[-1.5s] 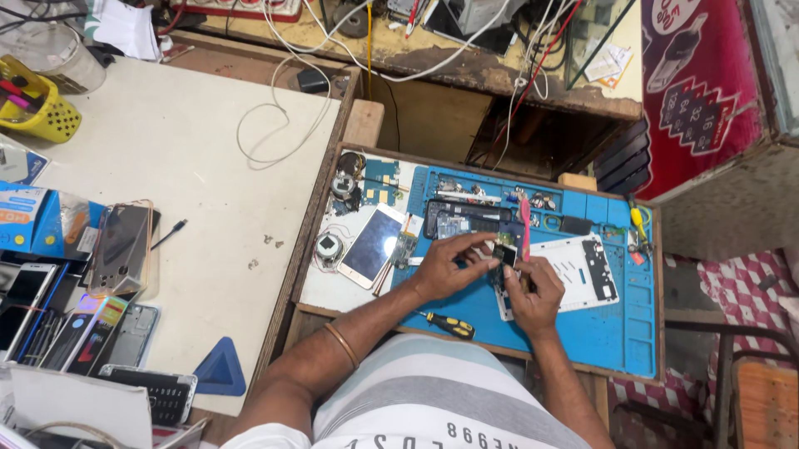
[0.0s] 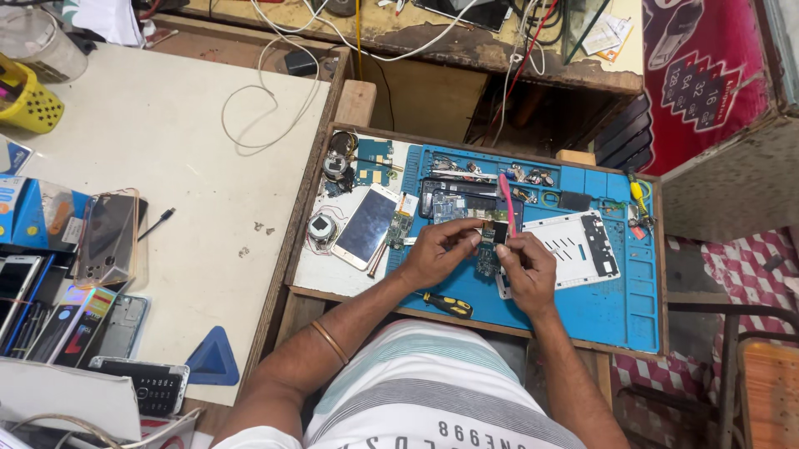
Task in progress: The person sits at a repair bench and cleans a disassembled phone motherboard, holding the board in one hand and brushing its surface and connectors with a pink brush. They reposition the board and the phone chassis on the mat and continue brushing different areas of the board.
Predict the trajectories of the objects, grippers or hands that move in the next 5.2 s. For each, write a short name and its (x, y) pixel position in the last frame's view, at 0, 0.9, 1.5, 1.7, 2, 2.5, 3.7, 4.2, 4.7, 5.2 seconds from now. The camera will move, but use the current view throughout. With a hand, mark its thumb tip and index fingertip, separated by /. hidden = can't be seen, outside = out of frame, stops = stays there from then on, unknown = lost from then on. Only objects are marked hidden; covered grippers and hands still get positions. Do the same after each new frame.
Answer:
green phone motherboard: (491, 247) (454, 226) (454, 229) (451, 226) (446, 224) (442, 225) (480, 247) (431, 209) (406, 188) (410, 191)
pink toothbrush: (509, 210) (477, 234) (474, 239) (471, 241) (467, 244) (465, 250) (507, 222) (498, 225) (462, 260) (455, 255)
black and yellow screwdriver: (444, 303) (444, 303) (444, 303) (444, 303) (444, 303) (444, 303) (444, 303) (444, 303) (444, 303) (445, 286)
left hand: (477, 242)/(484, 219) (446, 219)/(447, 210) (444, 220)/(448, 210) (441, 218)/(445, 208) (437, 215)/(441, 206) (429, 206)/(435, 208) (461, 243)/(463, 234) (419, 207)/(423, 205) (387, 194)/(391, 195) (396, 194)/(399, 196)
right hand: (500, 247)/(501, 249) (488, 259)/(491, 240) (483, 263)/(486, 243) (480, 265)/(483, 244) (475, 268)/(479, 246) (472, 271)/(475, 251) (481, 268)/(499, 237) (471, 280)/(488, 246) (451, 321)/(461, 281) (456, 295)/(459, 277)

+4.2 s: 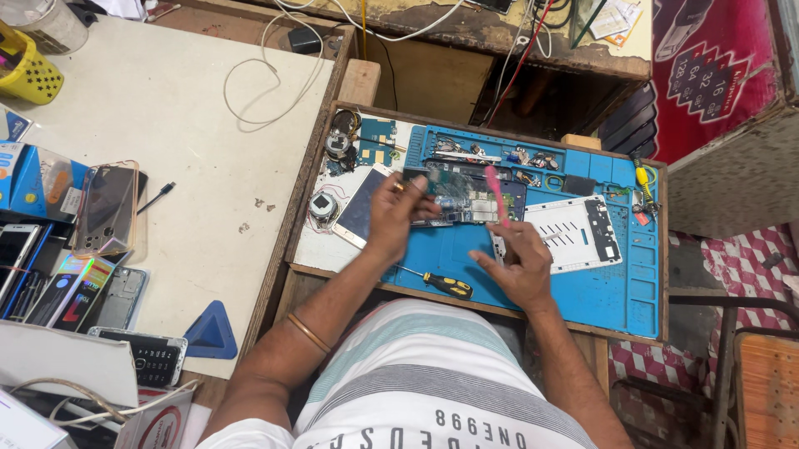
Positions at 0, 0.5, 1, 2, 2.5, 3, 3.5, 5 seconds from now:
green phone motherboard: (433, 185) (408, 162) (412, 166) (447, 183) (461, 196) stops
pink toothbrush: (499, 202) (462, 237) (455, 232) (499, 213) (476, 218) (474, 221) stops
black and yellow screwdriver: (443, 283) (443, 283) (444, 265) (440, 275) stops
left hand: (421, 182)/(425, 182) (389, 168)/(392, 170) (398, 168)/(401, 172) (435, 182)/(435, 178) (451, 206)/(447, 175) (450, 208)/(451, 183) (453, 213)/(452, 185) (454, 216)/(451, 187)
right hand: (471, 257)/(489, 223) (449, 297)/(461, 258) (455, 272)/(458, 254) (496, 245)/(502, 225) (487, 244)/(489, 223) (484, 248)/(485, 226) stops

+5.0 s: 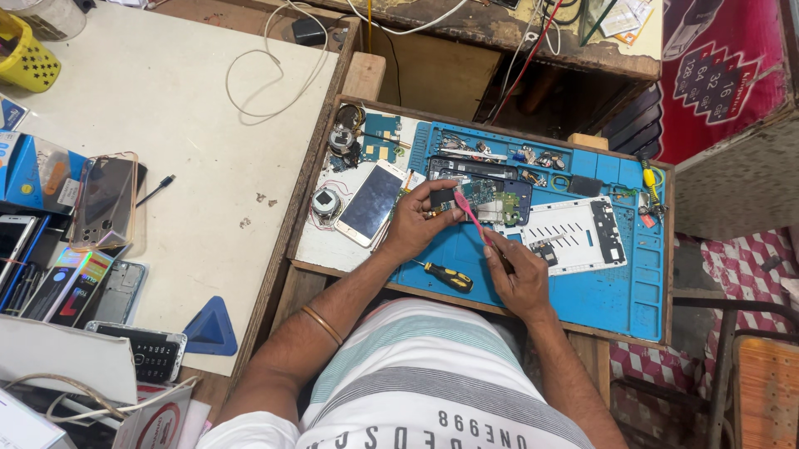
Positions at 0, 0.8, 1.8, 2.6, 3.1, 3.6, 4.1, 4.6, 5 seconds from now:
green phone motherboard: (464, 196) (463, 199) (462, 195) (459, 195) (462, 198) (471, 213) (478, 228) stops
pink toothbrush: (476, 222) (477, 222) (474, 223) (489, 216) (491, 214) (547, 198) (531, 204) stops
left hand: (459, 214)/(457, 184) (458, 216)/(456, 187) (458, 213)/(456, 184) (455, 210)/(454, 182) (455, 211)/(456, 186) (463, 228)/(469, 201) (466, 239)/(475, 213) stops
right hand: (487, 250)/(488, 229) (488, 250)/(489, 229) (486, 249)/(487, 229) (496, 241)/(499, 221) (496, 241)/(499, 221) (507, 241)/(528, 214) (490, 251)/(511, 220) (490, 252)/(509, 230) (493, 251)/(512, 226)

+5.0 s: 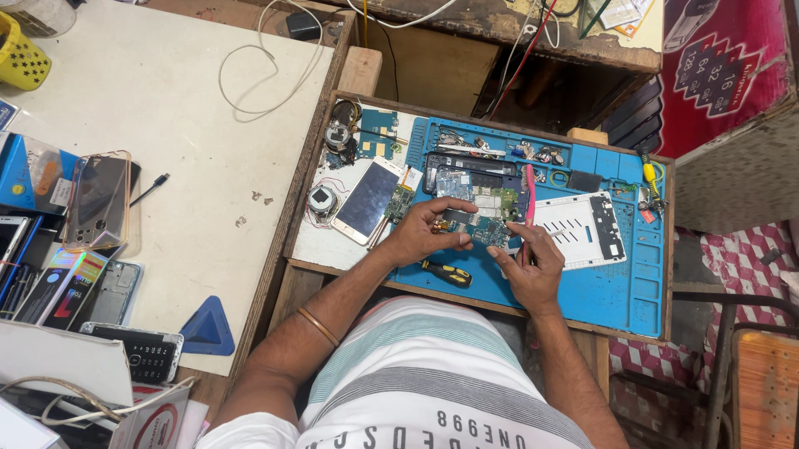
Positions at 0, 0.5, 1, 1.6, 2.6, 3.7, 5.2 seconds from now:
green phone motherboard: (477, 227) (476, 222) (465, 203) (465, 205) (462, 227) (466, 209) (463, 205)
pink toothbrush: (532, 202) (532, 202) (503, 213) (577, 188) (727, 260) (490, 233) (481, 234)
wooden work tray with blue mat: (483, 213) (483, 213) (483, 213) (483, 213) (480, 240) (482, 233) (482, 233)
left hand: (465, 237)/(475, 210) (464, 223)/(471, 202) (454, 206)/(461, 187) (452, 211)/(460, 191) (447, 233)/(454, 213) (455, 218)/(461, 196) (455, 217)/(460, 193)
right hand: (491, 250)/(509, 225) (492, 247)/(510, 221) (500, 242)/(511, 219) (569, 241)/(566, 218) (679, 281)/(688, 272) (500, 263)/(501, 238) (495, 265)/(496, 241)

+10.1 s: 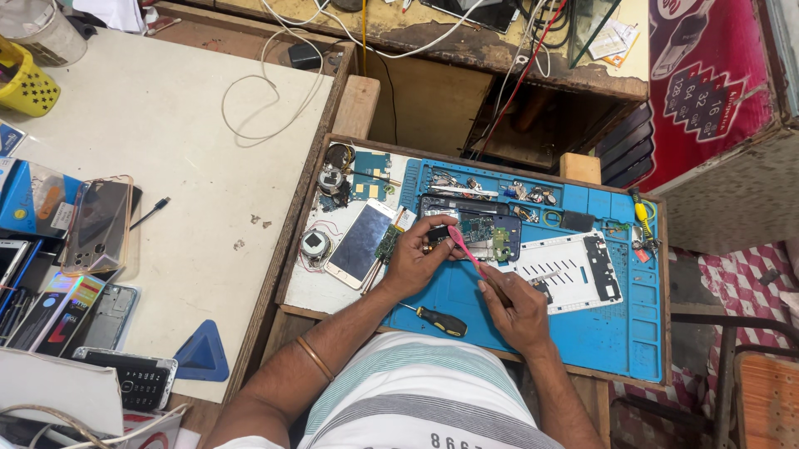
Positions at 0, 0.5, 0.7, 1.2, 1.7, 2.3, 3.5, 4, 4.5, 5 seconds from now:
green phone motherboard: (458, 232) (458, 231) (459, 232) (459, 232) (459, 233) (452, 227) (475, 268) (478, 262) (478, 265) (475, 246)
pink toothbrush: (471, 256) (469, 256) (470, 255) (470, 256) (470, 258) (477, 253) (503, 240) (508, 240) (505, 239) (516, 243)
left hand: (451, 242)/(456, 223) (450, 241)/(456, 222) (451, 241)/(456, 222) (452, 242)/(457, 223) (451, 243)/(458, 225) (444, 237)/(447, 217) (462, 268)/(467, 234) (463, 264)/(468, 231) (458, 260)/(467, 243) (448, 240)/(454, 240)
right hand: (483, 284)/(485, 264) (481, 283)/(484, 262) (482, 284)/(484, 262) (483, 285)/(485, 263) (483, 286)/(485, 265) (488, 280)/(491, 261) (480, 290)/(498, 260) (483, 289)/(503, 260) (482, 290)/(501, 260) (506, 280)/(523, 256)

